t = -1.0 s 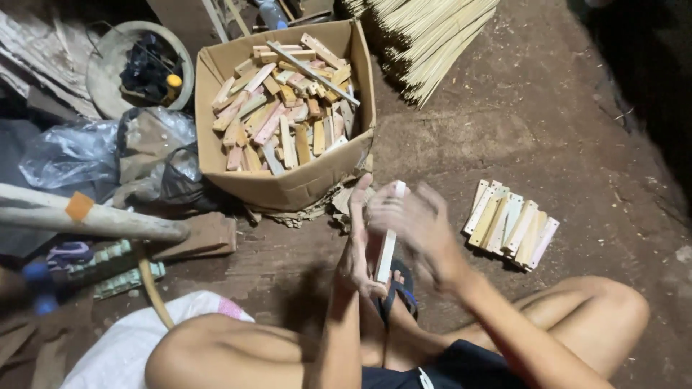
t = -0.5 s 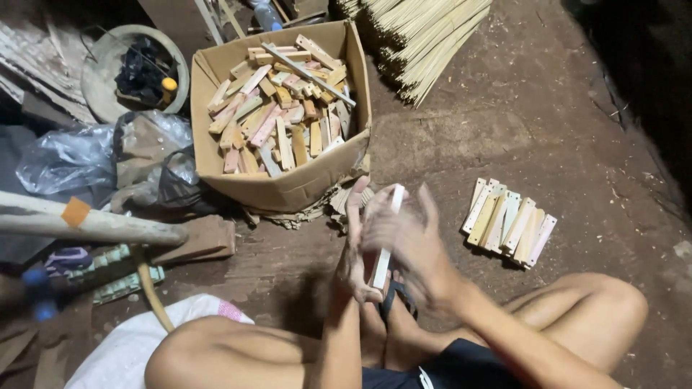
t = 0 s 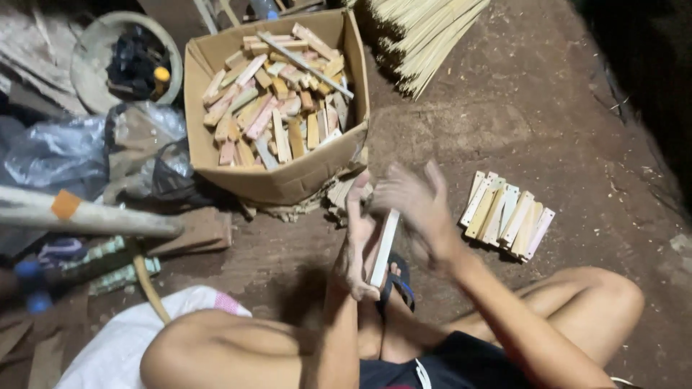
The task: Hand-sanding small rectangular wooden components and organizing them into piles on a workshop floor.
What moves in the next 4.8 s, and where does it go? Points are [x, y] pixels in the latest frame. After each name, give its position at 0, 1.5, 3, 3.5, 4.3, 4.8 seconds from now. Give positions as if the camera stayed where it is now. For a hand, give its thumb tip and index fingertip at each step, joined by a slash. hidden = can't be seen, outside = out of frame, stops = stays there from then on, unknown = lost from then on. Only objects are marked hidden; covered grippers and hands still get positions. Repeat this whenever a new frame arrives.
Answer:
pale wooden slat with end holes: [385, 246] [404, 217] [381, 215] [377, 209] [408, 217] [395, 224]
left hand: [363, 249]/[360, 182] [427, 285]/[376, 163] [369, 262]/[333, 171] [363, 265]/[328, 156] [425, 289]/[380, 165] [402, 297]/[367, 164]
right hand: [387, 221]/[366, 212] [410, 226]/[400, 199] [403, 227]/[376, 193] [435, 233]/[410, 201] [407, 222]/[391, 195] [402, 227]/[391, 193]

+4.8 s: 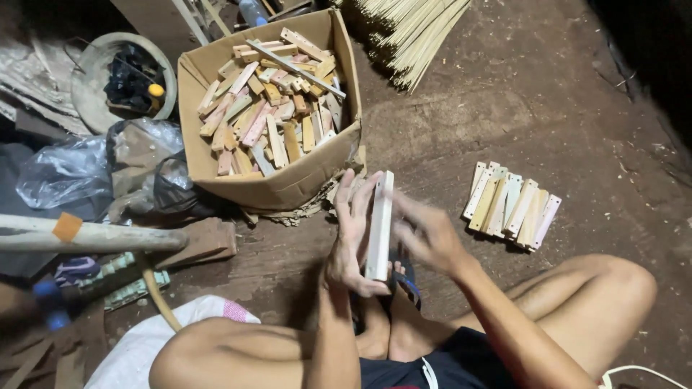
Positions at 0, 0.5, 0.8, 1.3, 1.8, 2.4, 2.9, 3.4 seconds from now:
pale wooden slat with end holes: [381, 226] [392, 222] [385, 223] [393, 222] [387, 221] [448, 218] [532, 203] [506, 208]
left hand: [392, 299]/[350, 167] [412, 291]/[361, 166] [397, 294]/[356, 166] [416, 288]/[363, 169] [417, 284]/[349, 167] [470, 278]/[437, 161] [519, 224]/[523, 198] [490, 224]/[493, 211]
right hand: [393, 226]/[379, 193] [397, 231]/[392, 187] [401, 253]/[377, 222] [394, 231]/[390, 185] [416, 252]/[389, 247] [451, 219]/[440, 195] [522, 205]/[538, 195] [508, 216]/[519, 204]

